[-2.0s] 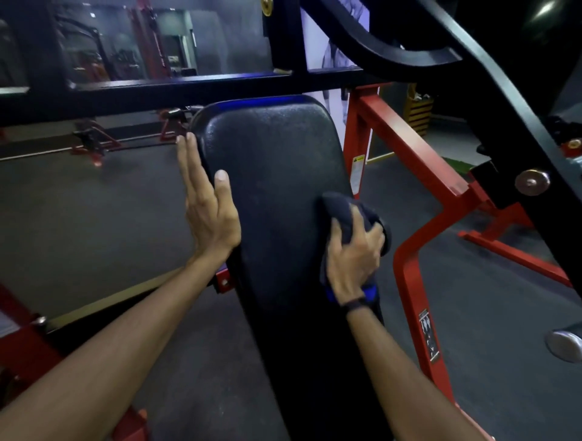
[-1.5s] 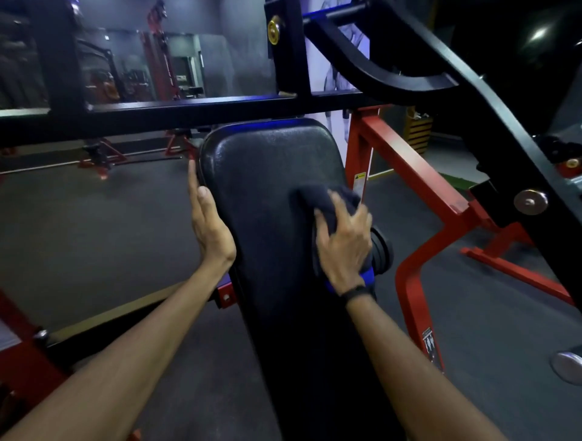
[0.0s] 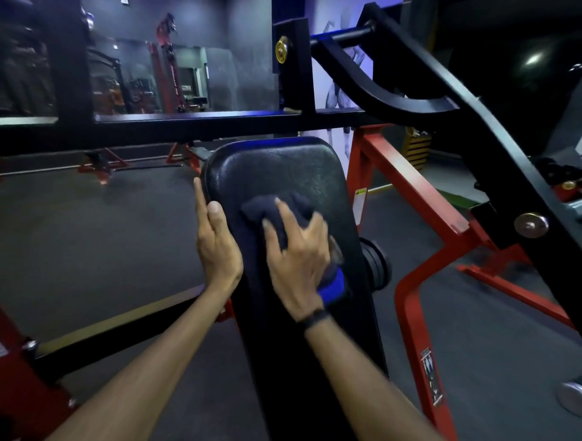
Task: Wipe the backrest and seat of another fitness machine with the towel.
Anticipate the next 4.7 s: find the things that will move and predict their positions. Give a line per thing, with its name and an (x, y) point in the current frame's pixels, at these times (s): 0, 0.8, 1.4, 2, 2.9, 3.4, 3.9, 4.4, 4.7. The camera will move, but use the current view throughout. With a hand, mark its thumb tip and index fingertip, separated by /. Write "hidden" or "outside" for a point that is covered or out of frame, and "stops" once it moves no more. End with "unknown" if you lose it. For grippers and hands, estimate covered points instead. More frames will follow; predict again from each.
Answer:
dark grey and blue towel: (291, 236) (350, 191) (255, 197) outside outside outside outside outside outside
left hand: (210, 205)/(196, 182) (218, 208)/(202, 186) (209, 221)/(209, 217) (309, 434)/outside outside outside outside outside outside
right hand: (265, 221)/(276, 199) (342, 171)/(353, 156) (215, 207)/(218, 181) outside/(307, 426) outside outside outside outside outside

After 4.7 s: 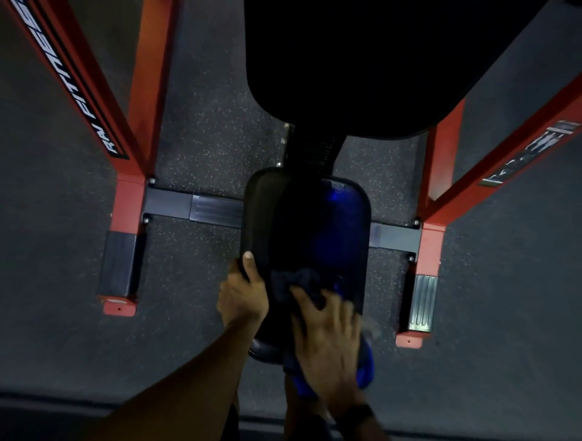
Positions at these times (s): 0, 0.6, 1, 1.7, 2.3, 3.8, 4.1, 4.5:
dark grey and blue towel: (323, 327) (342, 333) (356, 263) (340, 189) (271, 227) (348, 210) (332, 318) (351, 204)
left hand: (246, 252)/(247, 261) (245, 252)/(250, 262) (246, 252)/(250, 264) (246, 250)/(244, 251) (204, 257)/(186, 252) (244, 255)/(251, 262) (244, 252)/(249, 259) (245, 251)/(254, 258)
right hand: (294, 320)/(298, 290) (325, 321)/(332, 296) (347, 253)/(353, 235) (305, 167)/(308, 159) (218, 251)/(228, 247) (330, 186)/(334, 170) (311, 303)/(315, 276) (334, 180)/(339, 165)

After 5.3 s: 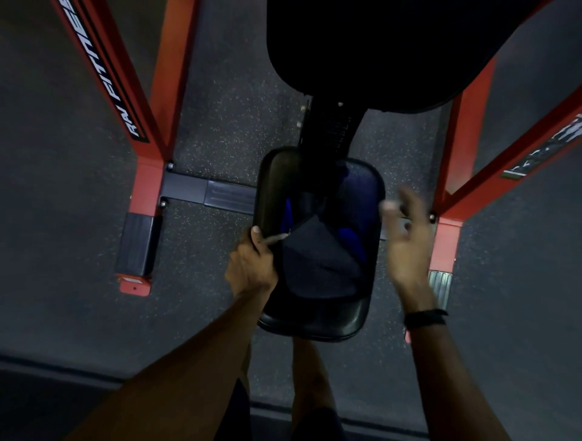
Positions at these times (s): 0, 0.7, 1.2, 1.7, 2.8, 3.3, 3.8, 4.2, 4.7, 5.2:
dark grey and blue towel: (320, 255) (346, 215) (336, 272) (352, 214) (365, 207) (350, 287) (287, 163) (366, 181) (275, 302) (321, 190)
left hand: (255, 227)/(254, 232) (257, 224)/(249, 220) (268, 227)/(247, 215) (267, 228)/(248, 216) (267, 226)/(249, 215) (268, 227)/(250, 218) (265, 226)/(245, 213) (263, 223)/(246, 209) (179, 236)/(176, 228) (244, 230)/(235, 210)
right hand: (389, 202)/(401, 186) (320, 207)/(337, 191) (293, 302)/(333, 264) (325, 221)/(342, 207) (363, 186)/(376, 190) (345, 268)/(376, 254) (253, 155)/(267, 152) (345, 161)/(362, 162) (245, 356)/(240, 320) (301, 182)/(316, 171)

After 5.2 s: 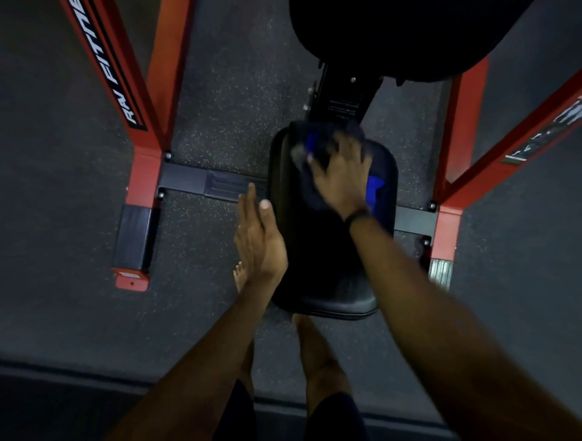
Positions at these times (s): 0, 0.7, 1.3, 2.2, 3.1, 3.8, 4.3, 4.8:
dark grey and blue towel: (335, 168) (351, 202) (364, 166) (367, 272) (346, 157) (299, 165) (317, 191) (363, 278)
left hand: (262, 203)/(249, 186) (287, 206)/(269, 190) (287, 206)/(269, 189) (286, 209)/(272, 192) (280, 202)/(253, 185) (275, 207)/(250, 188) (267, 206)/(241, 184) (248, 220)/(229, 212)
right hand: (315, 159)/(328, 149) (325, 199)/(350, 189) (360, 156)/(376, 153) (359, 276)/(379, 253) (329, 131)/(355, 137) (270, 166)/(289, 148) (291, 187)/(309, 169) (337, 274)/(370, 259)

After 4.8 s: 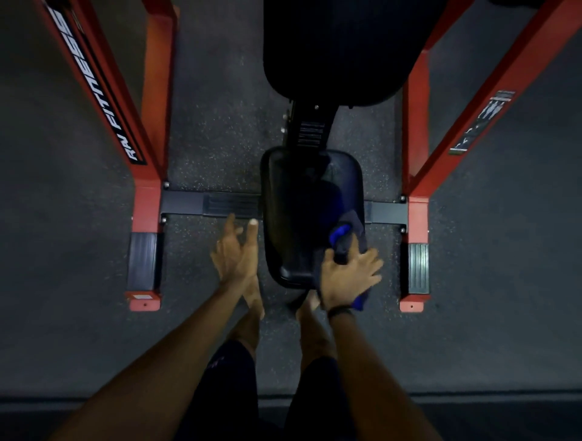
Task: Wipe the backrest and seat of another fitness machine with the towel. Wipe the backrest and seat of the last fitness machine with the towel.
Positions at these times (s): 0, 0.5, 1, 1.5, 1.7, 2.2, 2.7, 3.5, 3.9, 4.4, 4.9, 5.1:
dark grey and blue towel: (346, 255) (338, 260) outside outside outside outside outside outside outside outside outside outside
left hand: (252, 219)/(235, 217) (356, 234)/(338, 229) outside outside outside outside unknown
right hand: (325, 254)/(349, 240) (308, 267)/(346, 210) outside outside outside outside unknown

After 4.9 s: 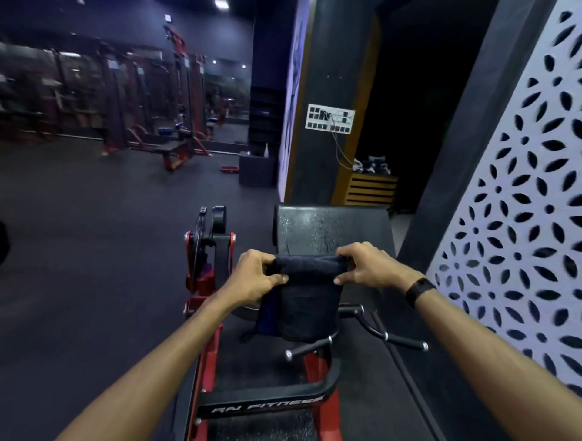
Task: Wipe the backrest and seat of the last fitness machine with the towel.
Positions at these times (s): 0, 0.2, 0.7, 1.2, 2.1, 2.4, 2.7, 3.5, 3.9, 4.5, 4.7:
dark grey and blue towel: (300, 297) (313, 287) (324, 257) (294, 222) (295, 233) (300, 224) (298, 206) (316, 211) (331, 213) (367, 216) (375, 216)
left hand: (285, 277)/(282, 273) (296, 265)/(295, 261) (311, 235)/(311, 231) (284, 208)/(283, 204) (289, 219)/(287, 219) (294, 213)/(289, 212) (285, 189)/(273, 185) (306, 195)/(299, 192) (323, 197)/(317, 195) (347, 203)/(340, 201) (347, 204)/(339, 204)
right hand: (333, 281)/(345, 270) (344, 271)/(358, 260) (354, 242)/(364, 234) (318, 211)/(325, 204) (311, 225)/(318, 218) (312, 215)/(317, 204) (305, 192)/(314, 183) (303, 201)/(303, 202) (321, 202)/(321, 202) (363, 203)/(368, 206) (373, 204)/(378, 206)

